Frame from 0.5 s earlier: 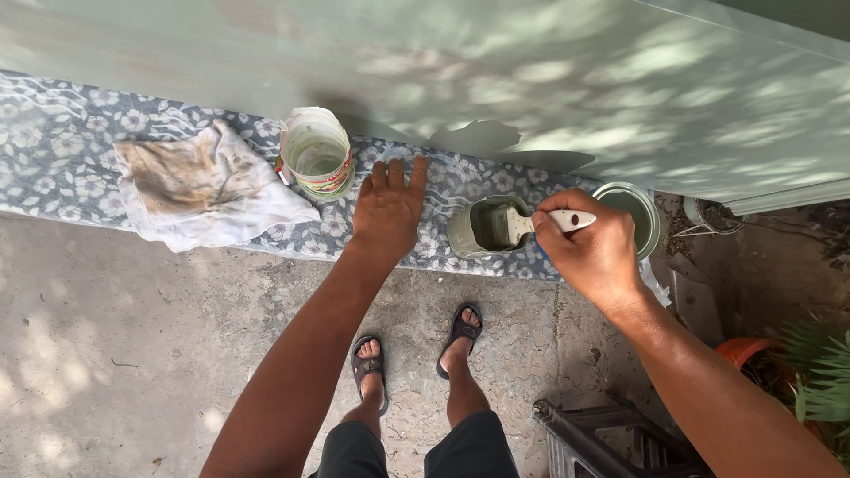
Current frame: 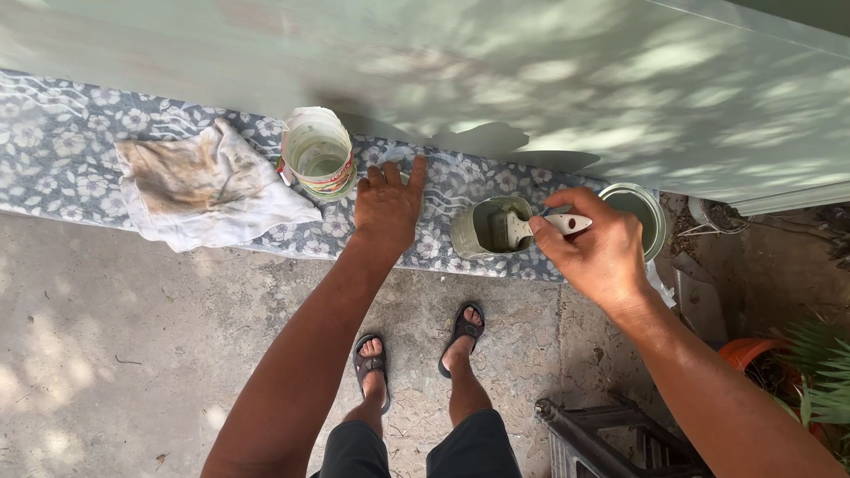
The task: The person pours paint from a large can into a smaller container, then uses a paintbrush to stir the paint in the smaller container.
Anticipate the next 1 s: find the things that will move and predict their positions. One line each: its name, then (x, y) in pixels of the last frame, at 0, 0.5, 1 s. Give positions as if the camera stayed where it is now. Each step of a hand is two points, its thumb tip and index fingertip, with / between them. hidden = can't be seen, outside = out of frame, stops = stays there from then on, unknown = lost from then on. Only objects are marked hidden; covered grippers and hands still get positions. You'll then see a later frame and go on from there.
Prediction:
left hand: (390, 229)/(416, 160) (397, 229)/(421, 156) (422, 320)/(430, 218)
right hand: (543, 219)/(552, 205) (620, 274)/(663, 235) (512, 373)/(484, 328)

